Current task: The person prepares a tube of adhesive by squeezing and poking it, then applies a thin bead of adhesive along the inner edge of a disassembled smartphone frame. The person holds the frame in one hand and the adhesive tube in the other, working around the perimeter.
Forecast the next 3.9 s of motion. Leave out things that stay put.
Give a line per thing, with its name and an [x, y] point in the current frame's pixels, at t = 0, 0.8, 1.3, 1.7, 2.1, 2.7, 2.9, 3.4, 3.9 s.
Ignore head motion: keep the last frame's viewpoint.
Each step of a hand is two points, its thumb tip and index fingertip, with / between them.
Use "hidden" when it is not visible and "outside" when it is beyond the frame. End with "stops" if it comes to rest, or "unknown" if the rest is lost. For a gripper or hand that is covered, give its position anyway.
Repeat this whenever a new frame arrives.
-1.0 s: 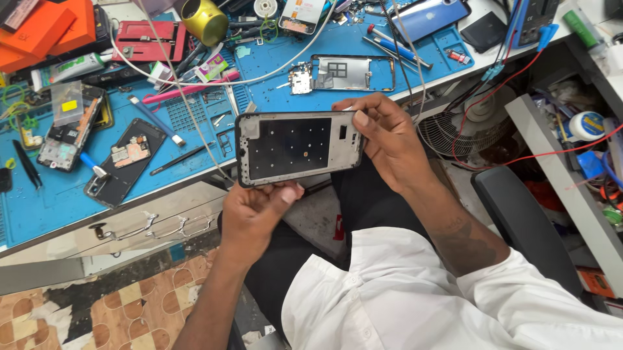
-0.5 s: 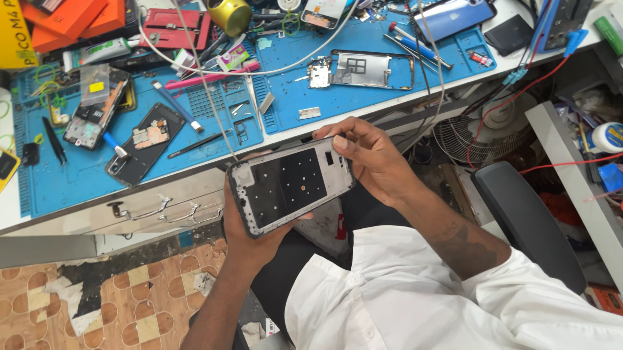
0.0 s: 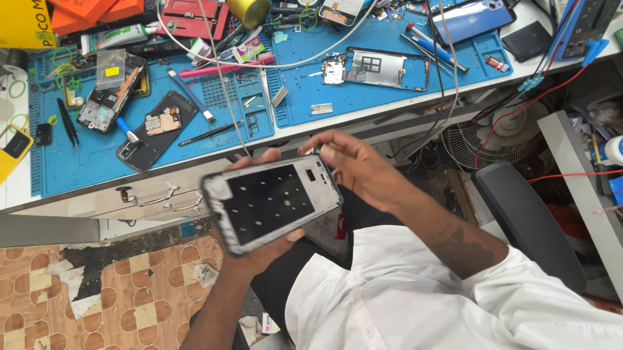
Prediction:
black and silver smartphone frame: [272, 201] [223, 177] [119, 234] [122, 337] outside outside outside outside [120, 342]
crumpled adhesive tube: [314, 151] [360, 92] [311, 215] [328, 265] [314, 300] [308, 299] [307, 302] [307, 298] [301, 283]
left hand: [300, 233]/[251, 161] [206, 213]/[233, 144] [125, 303]/[137, 190] outside/[123, 248] outside/[148, 280] outside/[157, 281] outside/[163, 270] [217, 346]/[187, 257] outside/[146, 242]
right hand: [328, 150]/[311, 145] [353, 100]/[357, 81] [323, 213]/[305, 197] [332, 281]/[314, 248] [315, 309]/[299, 287] [305, 307]/[295, 284] [304, 306]/[294, 283] [303, 302]/[293, 280] [297, 282]/[282, 265]

